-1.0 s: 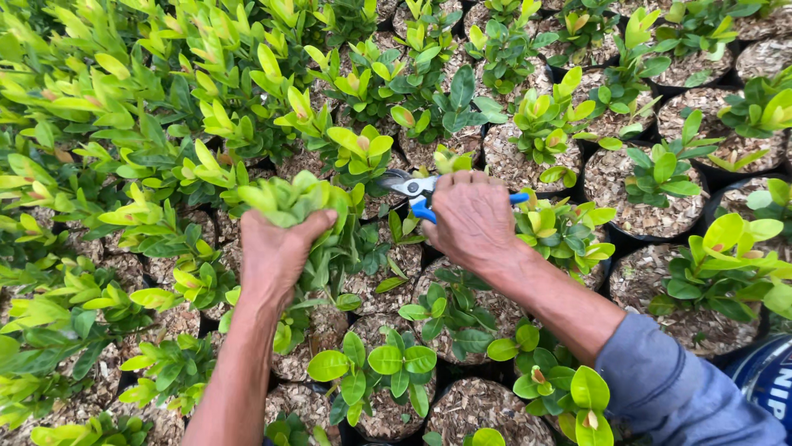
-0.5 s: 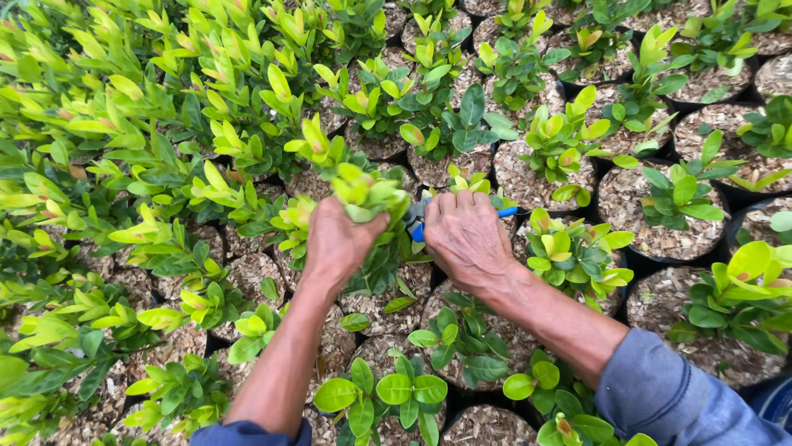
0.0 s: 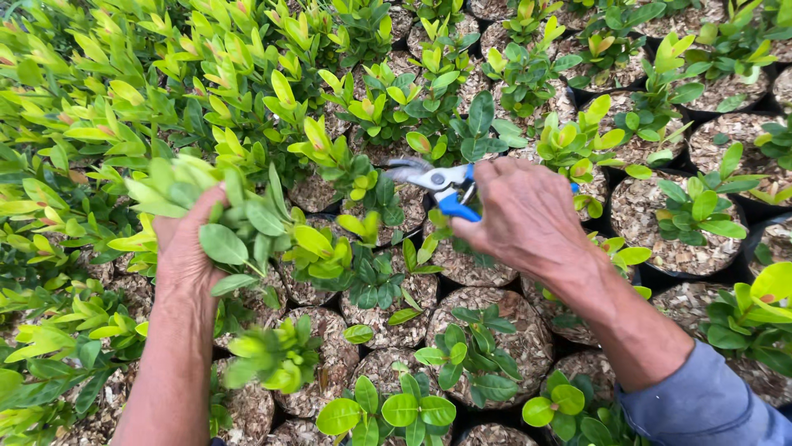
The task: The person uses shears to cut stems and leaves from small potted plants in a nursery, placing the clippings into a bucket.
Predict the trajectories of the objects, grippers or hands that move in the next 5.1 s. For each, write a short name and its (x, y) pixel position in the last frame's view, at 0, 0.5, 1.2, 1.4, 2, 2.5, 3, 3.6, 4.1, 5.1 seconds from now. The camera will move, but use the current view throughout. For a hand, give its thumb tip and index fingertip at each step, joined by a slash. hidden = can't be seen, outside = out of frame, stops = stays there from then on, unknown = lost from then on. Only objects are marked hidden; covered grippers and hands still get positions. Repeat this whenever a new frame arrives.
blue-handled pruning shears: (450, 181) (406, 197) (396, 204) (398, 216) (412, 142) (395, 138) (386, 164) (448, 156) (422, 170) (423, 153)
bunch of leafy green cuttings: (217, 211) (289, 201) (287, 222) (290, 234) (261, 190) (291, 200) (295, 197) (297, 167) (326, 163) (313, 170)
left hand: (244, 180)/(201, 193) (327, 207)/(303, 162) (326, 221)/(300, 184) (317, 234)/(287, 202) (279, 189)/(270, 167) (294, 197)/(263, 176) (303, 201)/(292, 194) (315, 179)/(310, 155) (310, 175)/(311, 170) (335, 173)/(343, 171)
right hand: (443, 222)/(486, 193) (412, 230)/(435, 190) (405, 227)/(422, 193) (416, 225)/(428, 213) (418, 178)/(450, 144) (418, 160)/(423, 152) (407, 190)/(397, 158) (451, 190)/(474, 151) (428, 197)/(450, 164) (437, 177)/(451, 149)

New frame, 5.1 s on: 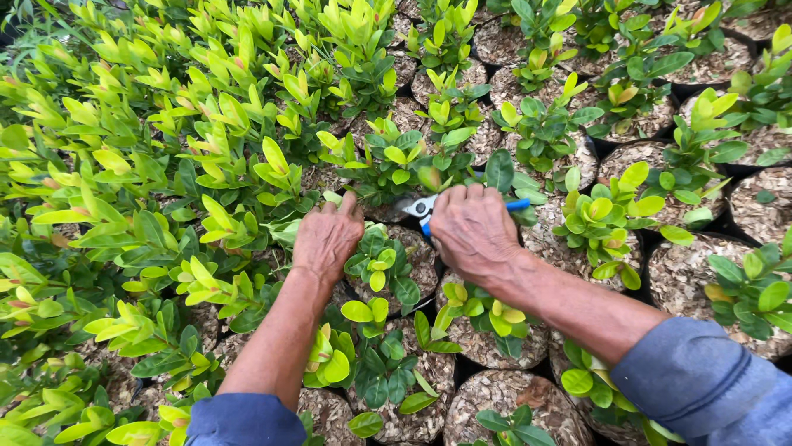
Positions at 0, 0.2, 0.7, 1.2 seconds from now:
blue-handled pruning shears: (428, 208) (423, 228) (422, 199) (401, 198)
left hand: (334, 229)/(342, 226) (339, 226)/(347, 228) (346, 203)/(347, 206) (337, 237)/(337, 227)
right hand: (444, 233)/(459, 204) (440, 250)/(457, 225) (418, 226)/(452, 222) (412, 203)/(429, 198)

